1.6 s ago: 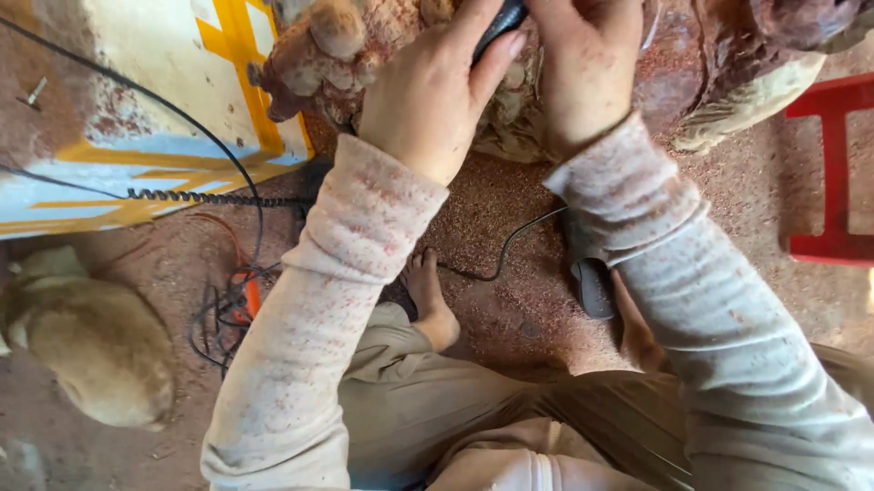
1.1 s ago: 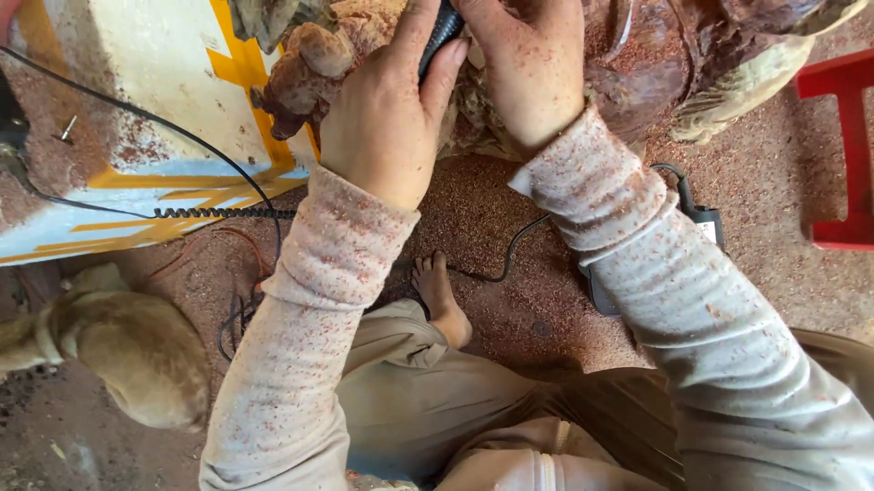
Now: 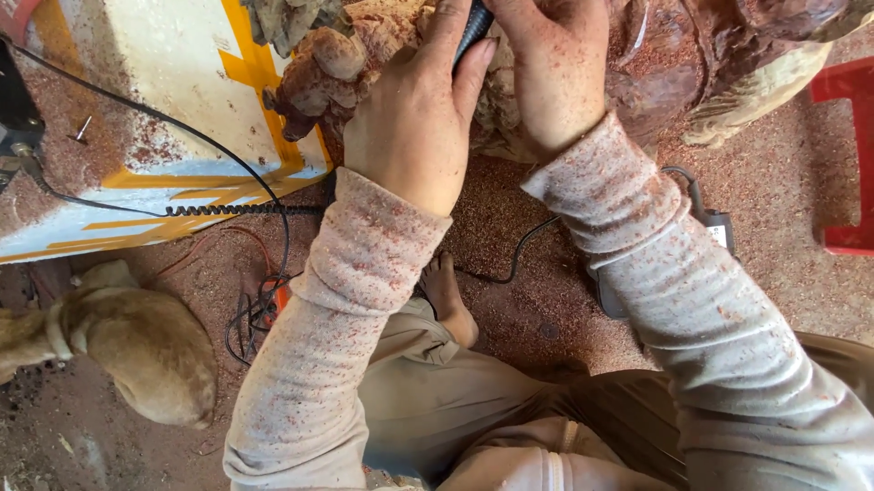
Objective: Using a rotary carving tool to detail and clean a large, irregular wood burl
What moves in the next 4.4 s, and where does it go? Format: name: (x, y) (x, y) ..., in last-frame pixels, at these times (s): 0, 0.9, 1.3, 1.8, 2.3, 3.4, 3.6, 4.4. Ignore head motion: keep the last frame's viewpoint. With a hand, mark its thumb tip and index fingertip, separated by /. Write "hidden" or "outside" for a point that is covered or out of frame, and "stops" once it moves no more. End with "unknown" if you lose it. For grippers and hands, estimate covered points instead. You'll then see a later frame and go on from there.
slim black rotary carving handpiece: (474, 29) (477, 28) (471, 34) (536, 40) (542, 31) (543, 26) (546, 29) (538, 43)
left hand: (480, 51)/outside (485, 55)/outside (487, 60)/outside (542, 82)/(501, 26) (561, 61)/(523, 1) (553, 60)/outside (560, 61)/outside (543, 72)/(525, 9)
right hand: outside outside outside/(482, 3) (522, 15)/(568, 41) outside/(562, 1) outside/(572, 7) outside/(566, 12) outside

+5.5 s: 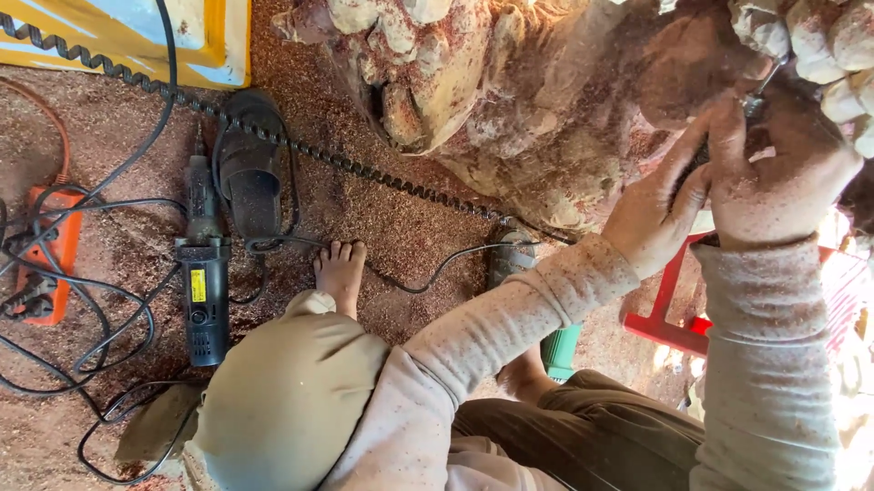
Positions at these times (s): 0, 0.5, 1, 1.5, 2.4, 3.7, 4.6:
slim black rotary carving handpiece: (710, 142) (698, 141) (690, 102) (698, 99) (701, 101) (707, 117) (695, 132)
left hand: (706, 174)/(703, 111) (672, 172)/(691, 111) (667, 120)/(700, 66) (676, 117)/(712, 64) (677, 121)/(719, 63) (680, 139)/(712, 82) (663, 154)/(708, 106)
right hand: (730, 97)/(733, 101) (728, 109)/(745, 74) (754, 79)/(773, 72) (760, 79)/(760, 76) (761, 88)/(764, 74) (768, 96)/(775, 73) (744, 105)/(723, 142)

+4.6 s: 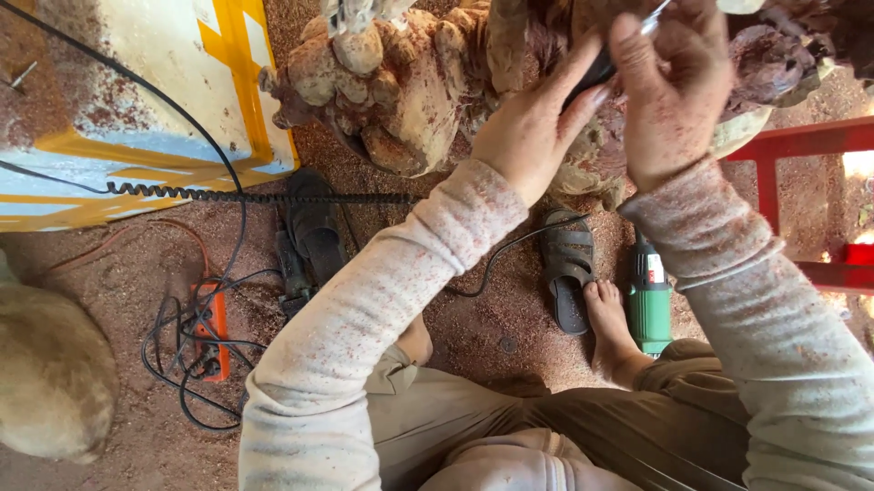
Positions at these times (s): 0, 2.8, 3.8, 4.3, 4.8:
slim black rotary carving handpiece: (601, 67) outside stops
left hand: (598, 97)/(598, 38) outside outside (23, 163)/outside (262, 247)/(236, 221)

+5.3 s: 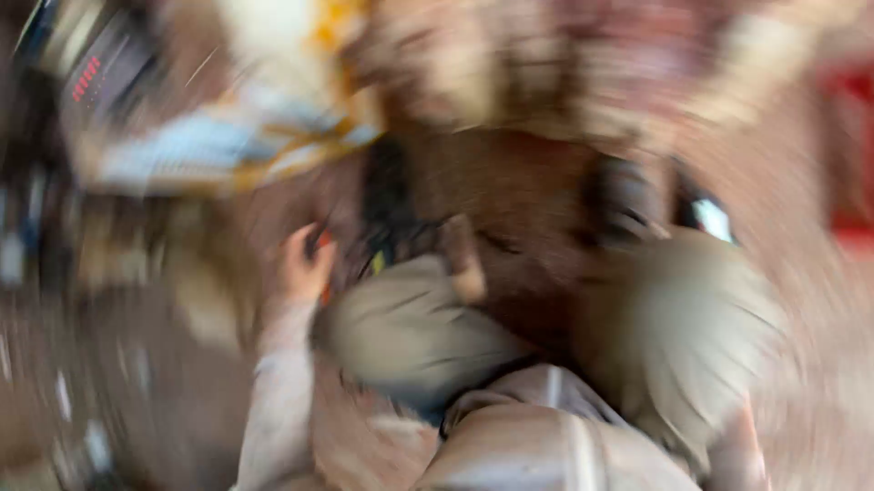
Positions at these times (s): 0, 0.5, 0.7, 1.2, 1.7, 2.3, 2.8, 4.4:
large black die grinder with yellow label: (380, 243) (380, 243) (380, 243) (370, 271) (380, 319) (566, 273) (607, 252) (543, 215)
left hand: (326, 253)/(309, 235) (372, 344)/(355, 343) (369, 345)/(350, 339) (370, 310)/(354, 308) (378, 399)/(362, 365) (471, 427)/(504, 376) (488, 411)/(489, 351) (417, 350)/(427, 249)

